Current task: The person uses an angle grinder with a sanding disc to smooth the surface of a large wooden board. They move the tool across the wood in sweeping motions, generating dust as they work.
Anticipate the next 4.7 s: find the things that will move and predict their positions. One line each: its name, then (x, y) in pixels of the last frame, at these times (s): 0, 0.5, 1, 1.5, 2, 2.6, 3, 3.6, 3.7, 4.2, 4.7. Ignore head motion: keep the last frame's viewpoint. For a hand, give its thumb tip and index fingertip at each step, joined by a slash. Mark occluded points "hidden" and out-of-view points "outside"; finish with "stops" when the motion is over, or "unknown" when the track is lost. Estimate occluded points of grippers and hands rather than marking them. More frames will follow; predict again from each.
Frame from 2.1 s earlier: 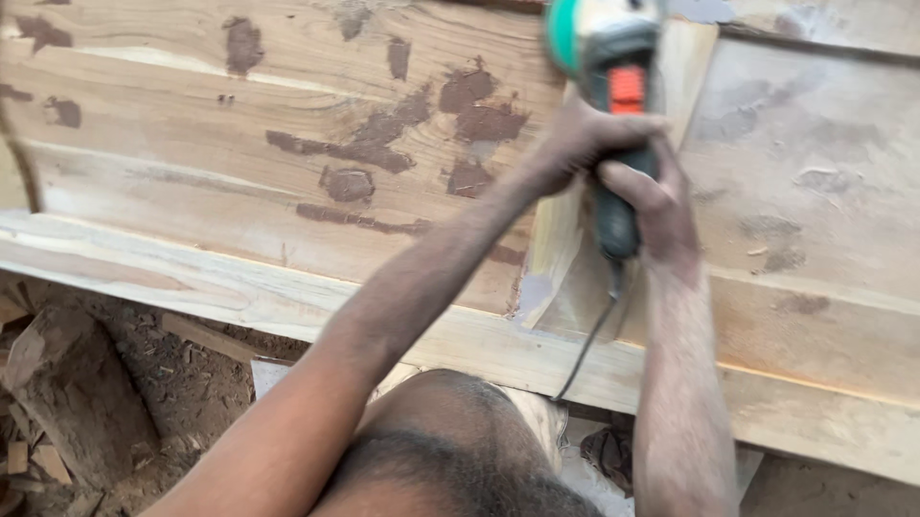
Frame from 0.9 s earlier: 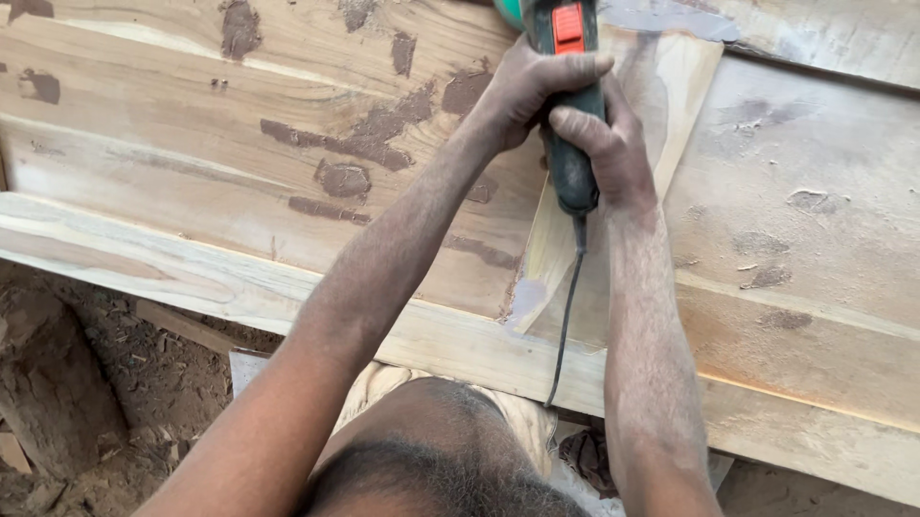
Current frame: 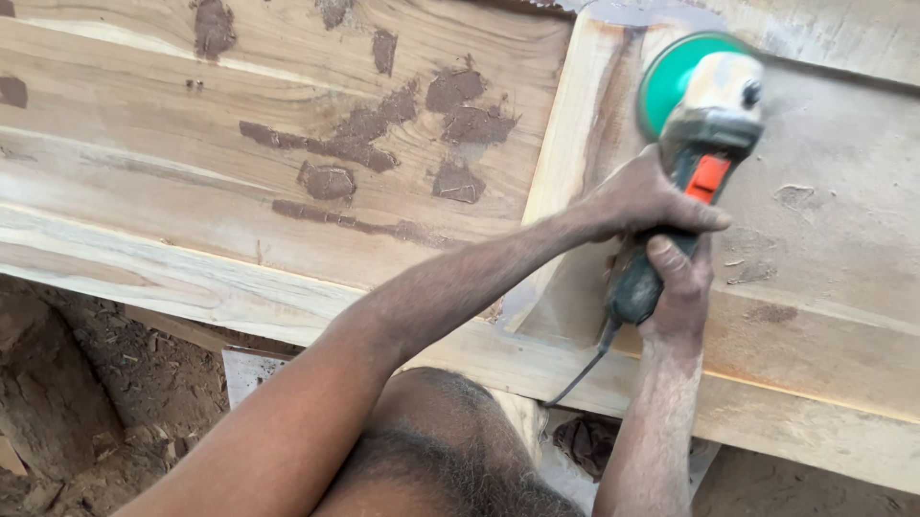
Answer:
angle grinder with green sanding disc: (703, 184) (617, 113) (486, 38) (351, 14) (541, 93) (378, 34) outside outside outside (465, 38) outside
left hand: (717, 226)/(702, 183) (647, 149)/(635, 118) (523, 69)/(524, 46) (383, 42)/(403, 31) (571, 132)/(579, 99) (418, 59)/(427, 32) outside (284, 4)/outside (330, 11)/outside (510, 75)/(519, 68) outside
right hand: (648, 244)/(667, 195) (582, 181)/(597, 137) (445, 115)/(469, 71) (316, 96)/(362, 45) (472, 168)/(516, 114) (350, 120)/(373, 70) (197, 73)/(232, 28) (219, 79)/(265, 34) (253, 88)/(297, 39) (391, 119)/(434, 74) (256, 53)/outside

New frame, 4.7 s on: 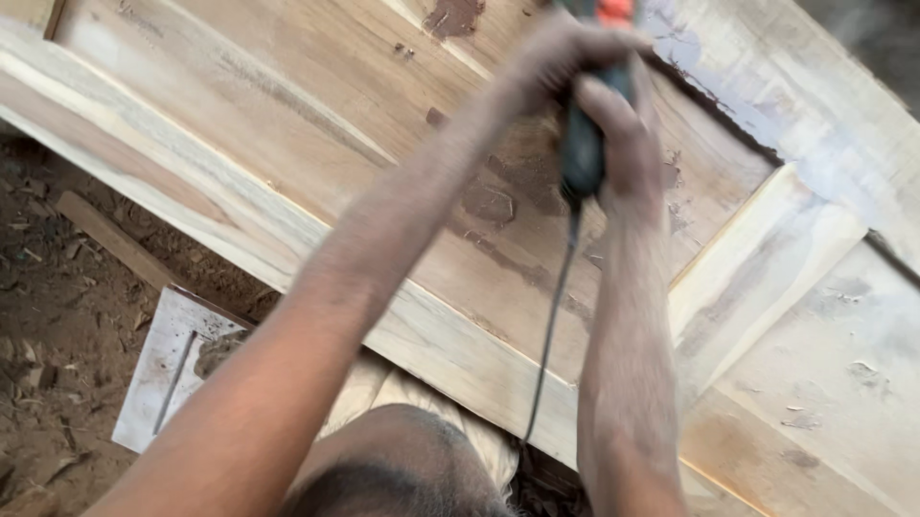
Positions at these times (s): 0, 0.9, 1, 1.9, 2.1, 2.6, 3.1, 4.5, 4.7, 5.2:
angle grinder with green sanding disc: (609, 20) (771, 82) (808, 101) (691, 51) (596, 60) (839, 195) (829, 222) outside outside outside
left hand: (640, 55)/(634, 49) (786, 121)/(766, 105) (816, 143)/(795, 126) (717, 95)/(700, 73) (636, 40)/(632, 45) (843, 230)/(815, 202) (836, 260)/(801, 226) outside outside outside
right hand: (585, 92)/(597, 43) (732, 160)/(742, 110) (762, 177)/(774, 129) (647, 146)/(662, 87) (584, 107)/(598, 40) (802, 266)/(802, 207) (786, 276)/(781, 231) outside outside outside

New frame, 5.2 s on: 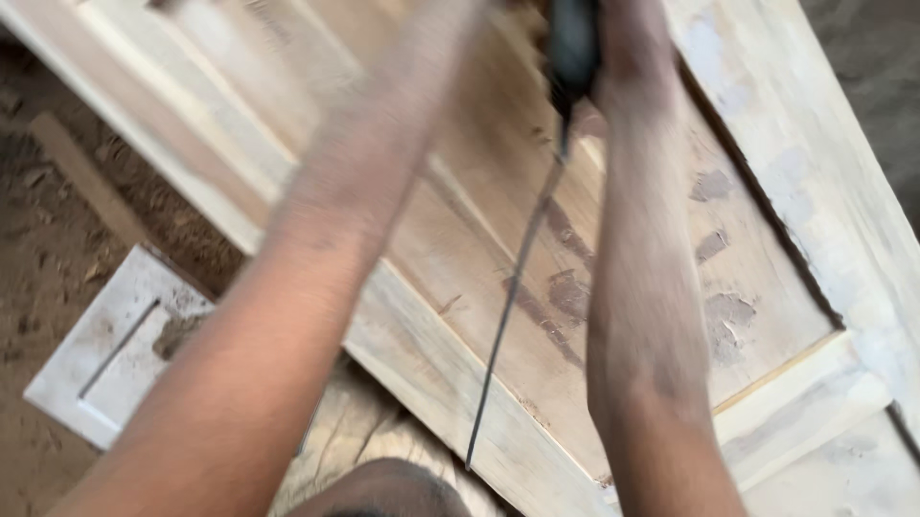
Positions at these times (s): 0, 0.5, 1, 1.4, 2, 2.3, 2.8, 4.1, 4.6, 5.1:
angle grinder with green sanding disc: (575, 22) (641, 83) (729, 128) (743, 291) (629, 343) (539, 310) (345, 265) (132, 138) (30, 61) outside
left hand: (705, 22)/(691, 23) (712, 75)/(699, 73) (737, 169)/(717, 160) (733, 319)/(719, 296) (643, 387)/(634, 307) (557, 349)/(535, 282) (369, 291)/(345, 229) (154, 167)/(179, 142) (48, 73)/(77, 63) outside
right hand: outside (658, 56)/(648, 34) (679, 195)/(691, 150) (703, 335)/(710, 293) (588, 396)/(595, 348) (508, 381)/(522, 319) (338, 338)/(360, 270) (81, 213)/(160, 152) (44, 134)/(88, 85) (43, 33)/outside

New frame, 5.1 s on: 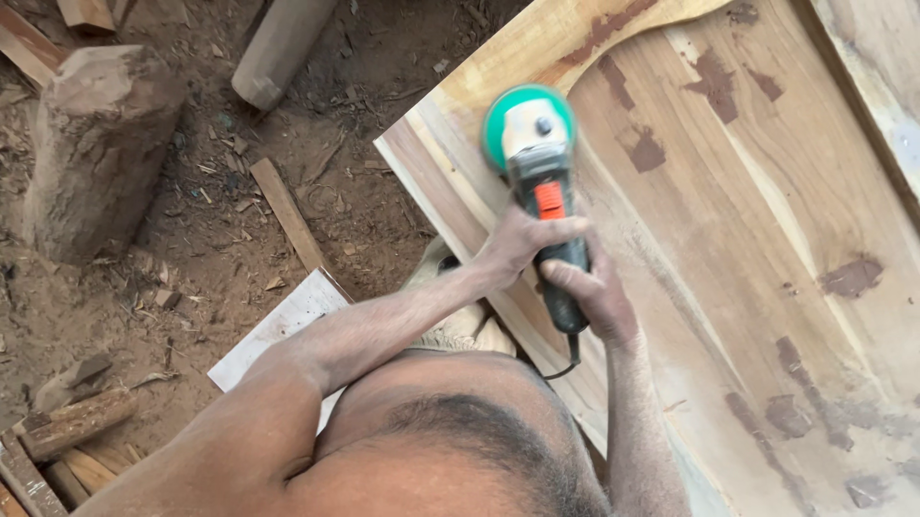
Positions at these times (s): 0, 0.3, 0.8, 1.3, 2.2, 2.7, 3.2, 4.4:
angle grinder with green sanding disc: (548, 205) (606, 150) (751, 68) (716, 90) (686, 143) (792, 24) (518, 185) (523, 274)
left hand: (580, 227)/(567, 198) (639, 176)/(626, 153) (783, 103)/(761, 95) (751, 120)/(723, 111) (721, 167)/(696, 143) (829, 55)/(796, 57) (557, 208)/(548, 189) (549, 298)/(533, 253)
right hand: (545, 266)/(564, 214) (594, 218)/(605, 181) (717, 141)/(720, 104) (690, 162)/(686, 133) (669, 210)/(671, 179) (750, 118)/(741, 86) (529, 250)/(528, 215) (520, 331)/(534, 283)

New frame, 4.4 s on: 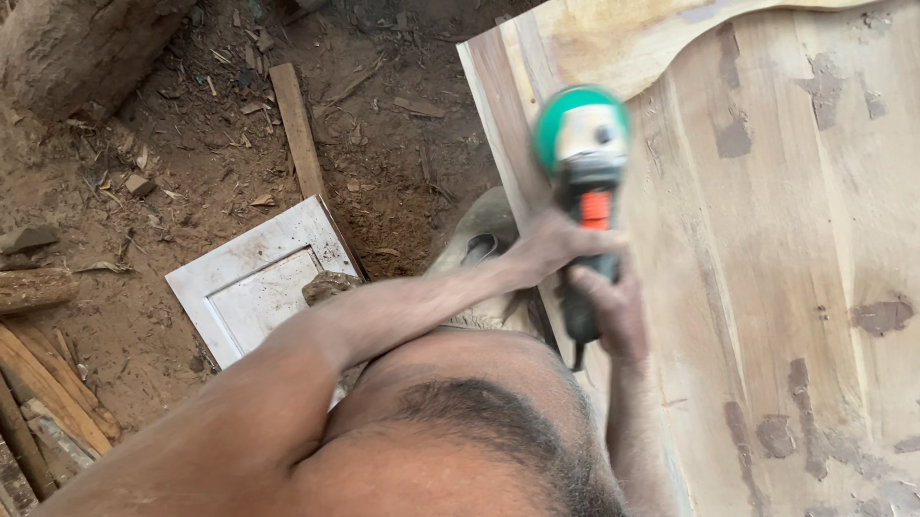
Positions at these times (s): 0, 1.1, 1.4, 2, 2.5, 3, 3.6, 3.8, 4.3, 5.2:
angle grinder with green sanding disc: (592, 214) (722, 114) (870, 58) (538, 136) (651, 128) outside (751, 36) (605, 61) (681, 139) outside
left hand: (622, 242)/(608, 196) (753, 151)/(734, 121) (878, 111)/(841, 97) (577, 158)/(567, 144) (690, 153)/(673, 129) outside (784, 71)/(761, 45) (644, 88)/(629, 83) (726, 166)/(706, 131) outside
right hand: (574, 270)/(591, 231) (695, 180)/(700, 143) (802, 126)/(798, 97) (543, 201)/(550, 160) (638, 194)/(642, 162) outside (724, 113)/(723, 77) (607, 133)/(610, 99) (665, 203)/(673, 168) outside

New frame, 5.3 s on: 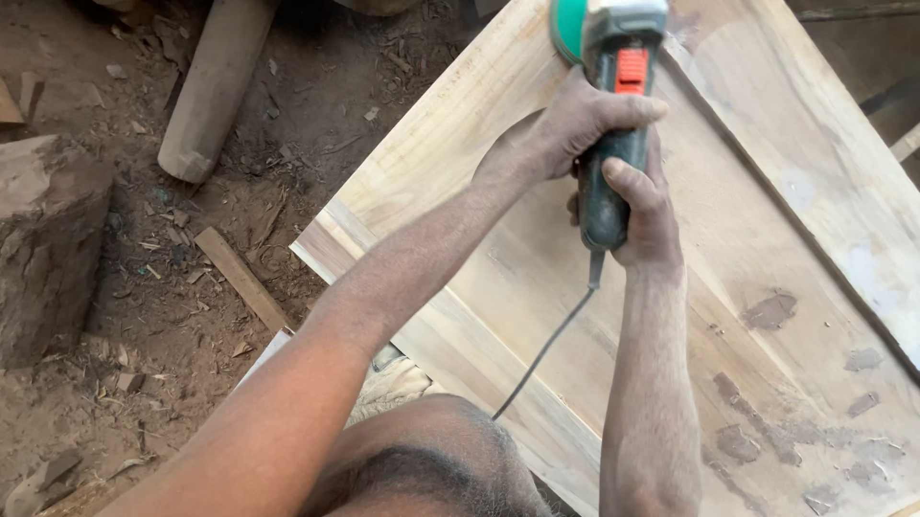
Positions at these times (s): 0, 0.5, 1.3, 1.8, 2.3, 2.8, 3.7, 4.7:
angle grinder with green sanding disc: (628, 80) (717, 151) (631, 7) (682, 109) (738, 71) (772, 35) (757, 118) outside
left hand: (658, 113)/(642, 96) (737, 185)/(716, 171) (663, 37)/(650, 25) (711, 144)/(690, 125) (760, 112)/(737, 96) (799, 71)/(779, 57) (777, 153)/(757, 122) outside/(916, 292)
right hand: (612, 171)/(618, 112) (675, 216)/(683, 173) (620, 97)/(635, 38) (647, 186)/(652, 134) (690, 153)/(689, 112) (714, 119)/(736, 64) (705, 192)/(719, 138) (917, 357)/outside

